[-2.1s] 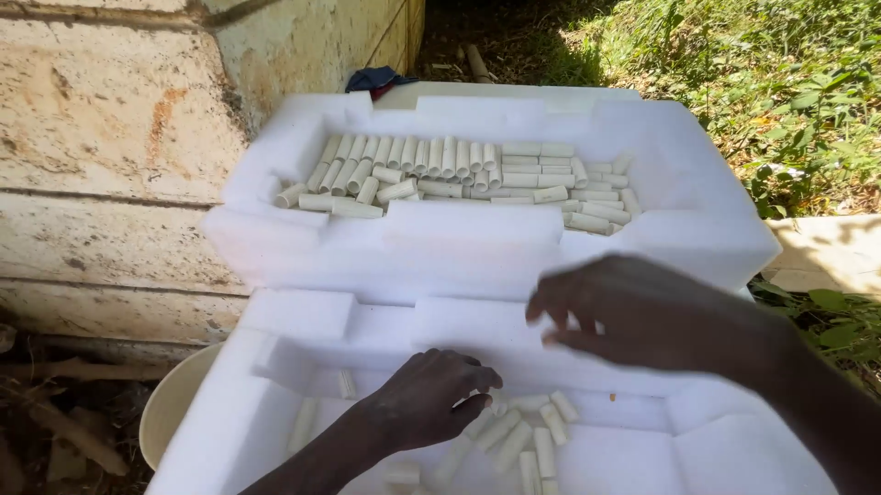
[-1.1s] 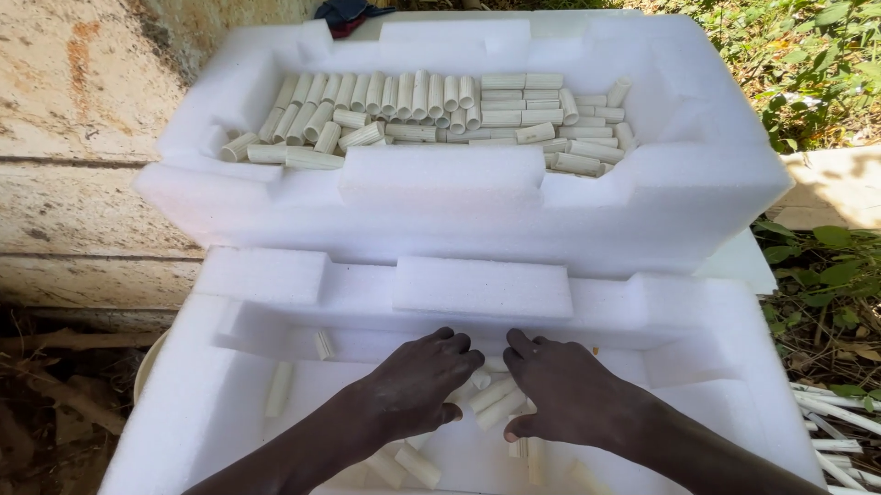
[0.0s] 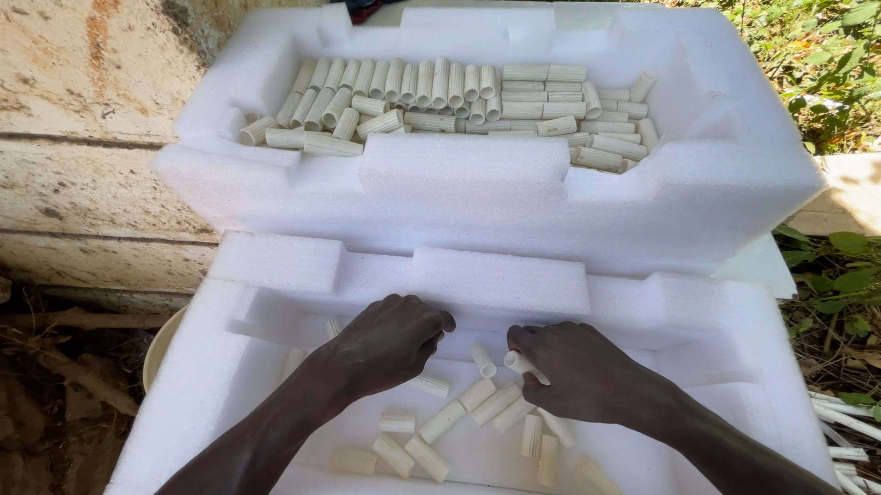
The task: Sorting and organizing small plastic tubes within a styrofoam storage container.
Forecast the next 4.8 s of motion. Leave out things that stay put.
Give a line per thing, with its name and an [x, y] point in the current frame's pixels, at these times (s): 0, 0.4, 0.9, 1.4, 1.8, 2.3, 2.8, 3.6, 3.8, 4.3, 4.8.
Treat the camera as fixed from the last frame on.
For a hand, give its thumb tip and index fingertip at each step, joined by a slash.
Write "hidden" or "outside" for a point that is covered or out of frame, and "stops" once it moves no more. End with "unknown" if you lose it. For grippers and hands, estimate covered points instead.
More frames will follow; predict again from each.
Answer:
bunch of white plastic tubes: [523, 364] [498, 366] [501, 367] [572, 390] [546, 404] [555, 355] [562, 321] [559, 329] [556, 333] [561, 330] [561, 327]
pair of white plastic tubes: hidden [411, 360] [443, 370] [447, 410] [461, 383] [470, 357] [468, 334] [464, 349] [468, 355] [468, 359] [465, 348]
left hand: [421, 336]/[448, 335] [414, 373]/[427, 370] [431, 376]/[445, 378] [443, 422]/[427, 403] [465, 398]/[457, 366] [488, 366]/[500, 358] [505, 314]/[514, 309] [474, 333]/[521, 311] [485, 337]/[526, 320] [488, 335]/[525, 319] [489, 322]/[520, 292]
right hand: [529, 378]/[531, 368] [523, 363]/[486, 359] [515, 370]/[496, 364] [566, 411]/[574, 410] [546, 426]/[542, 402] [538, 375]/[539, 363] [540, 320]/[521, 312] [509, 333]/[499, 320] [513, 334]/[510, 338] [515, 333]/[513, 339] [520, 333]/[512, 321]

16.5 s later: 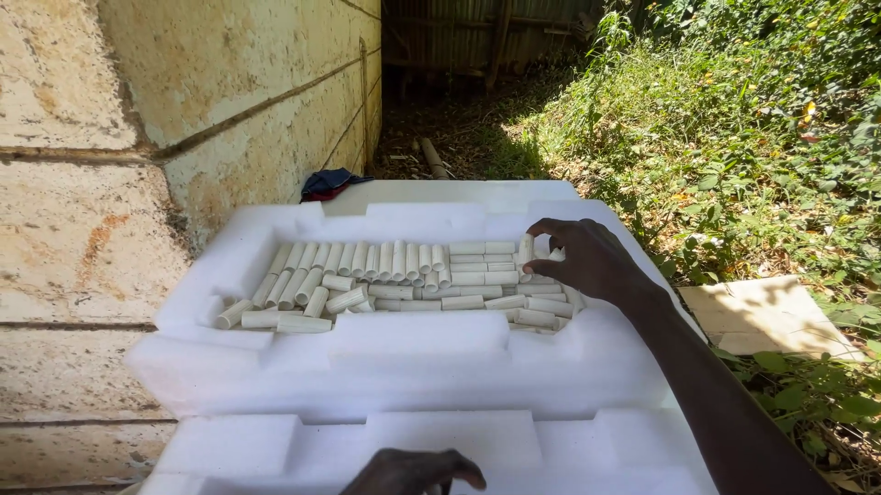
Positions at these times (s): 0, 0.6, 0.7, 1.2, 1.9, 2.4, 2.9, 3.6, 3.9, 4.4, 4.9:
bunch of white plastic tubes: [538, 252] [451, 243] [450, 247] [436, 279] [473, 254] [500, 235] [502, 241] [499, 260] [499, 263] [521, 257] [524, 268]
pair of white plastic tubes: hidden [352, 286] [355, 283] [350, 284] [383, 301] [389, 296] [423, 273] [433, 282] stops
right hand: [526, 269]/[531, 238] [442, 261]/[434, 235] [437, 268]/[431, 244] [437, 291]/[415, 264] [485, 275]/[444, 281] [471, 238]/[471, 233] [502, 263]/[477, 237] [492, 290]/[493, 272] [491, 286]/[495, 278] [517, 264]/[511, 257] [533, 289]/[527, 269]

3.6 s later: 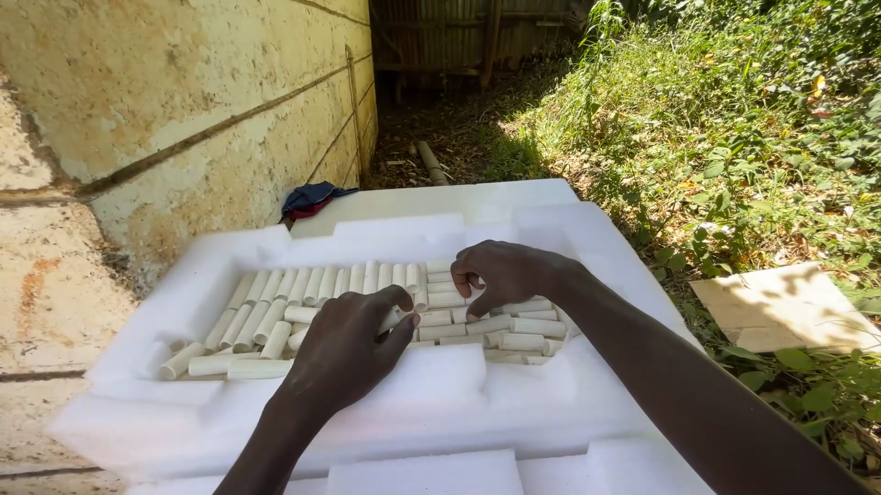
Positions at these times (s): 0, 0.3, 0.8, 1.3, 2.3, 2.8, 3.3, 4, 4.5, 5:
bunch of white plastic tubes: [475, 283] [476, 286] [500, 278] [506, 289] hidden hidden hidden hidden hidden hidden
pair of white plastic tubes: [392, 319] [394, 321] [393, 320] [390, 322] [398, 297] hidden hidden hidden hidden hidden
short white plastic tube: hidden hidden hidden hidden hidden [414, 257] [478, 195] [447, 248] [469, 238] [540, 231]
left hand: [410, 322]/[410, 314] [409, 323]/[411, 314] [407, 322]/[409, 313] [407, 323]/[408, 315] [389, 319]/[413, 262] [426, 270]/[403, 210] [372, 252]/[384, 228] [342, 379]/[363, 353] [340, 383]/[361, 356] [338, 386]/[362, 358]
right hand: [469, 318]/[469, 296] [468, 313]/[472, 304] [496, 286]/[491, 277] [516, 312]/[510, 289] [447, 278]/[438, 264] [440, 300]/[407, 273] [477, 214]/[479, 205] [440, 255]/[429, 234] [460, 244]/[454, 223] [539, 246]/[532, 216]

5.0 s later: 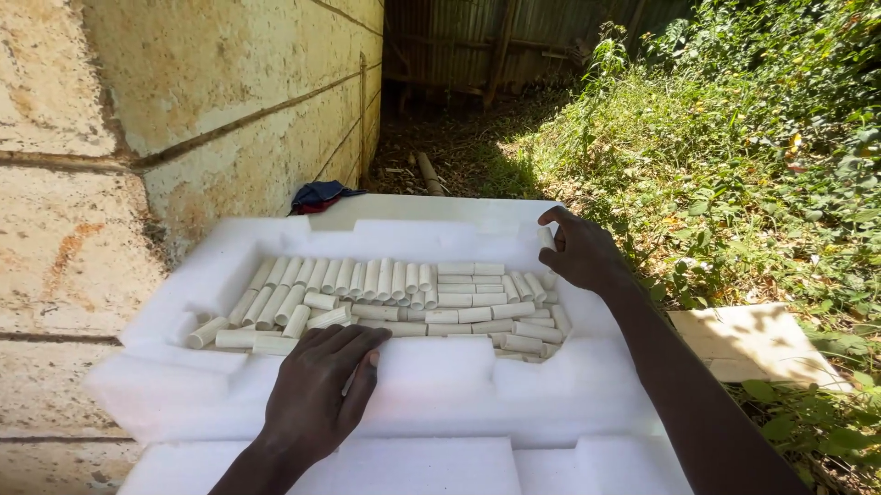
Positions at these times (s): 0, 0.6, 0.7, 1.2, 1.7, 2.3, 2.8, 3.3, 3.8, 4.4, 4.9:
short white plastic tube: [546, 242] [519, 275] [518, 281] stops
left hand: [370, 357]/[389, 336] [371, 357]/[388, 337] [370, 356]/[389, 337] [370, 357]/[388, 338] [368, 362]/[387, 339] [367, 362]/[385, 339] [366, 360]/[386, 338] [388, 344]/[394, 320] outside outside outside
right hand: [547, 255]/[542, 227] [516, 277]/[521, 256] [511, 275]/[519, 260] [524, 290]/[516, 273] [536, 275]/[524, 265] [546, 270]/[513, 275] [549, 269]/[513, 270] [527, 253]/[506, 248] outside outside outside

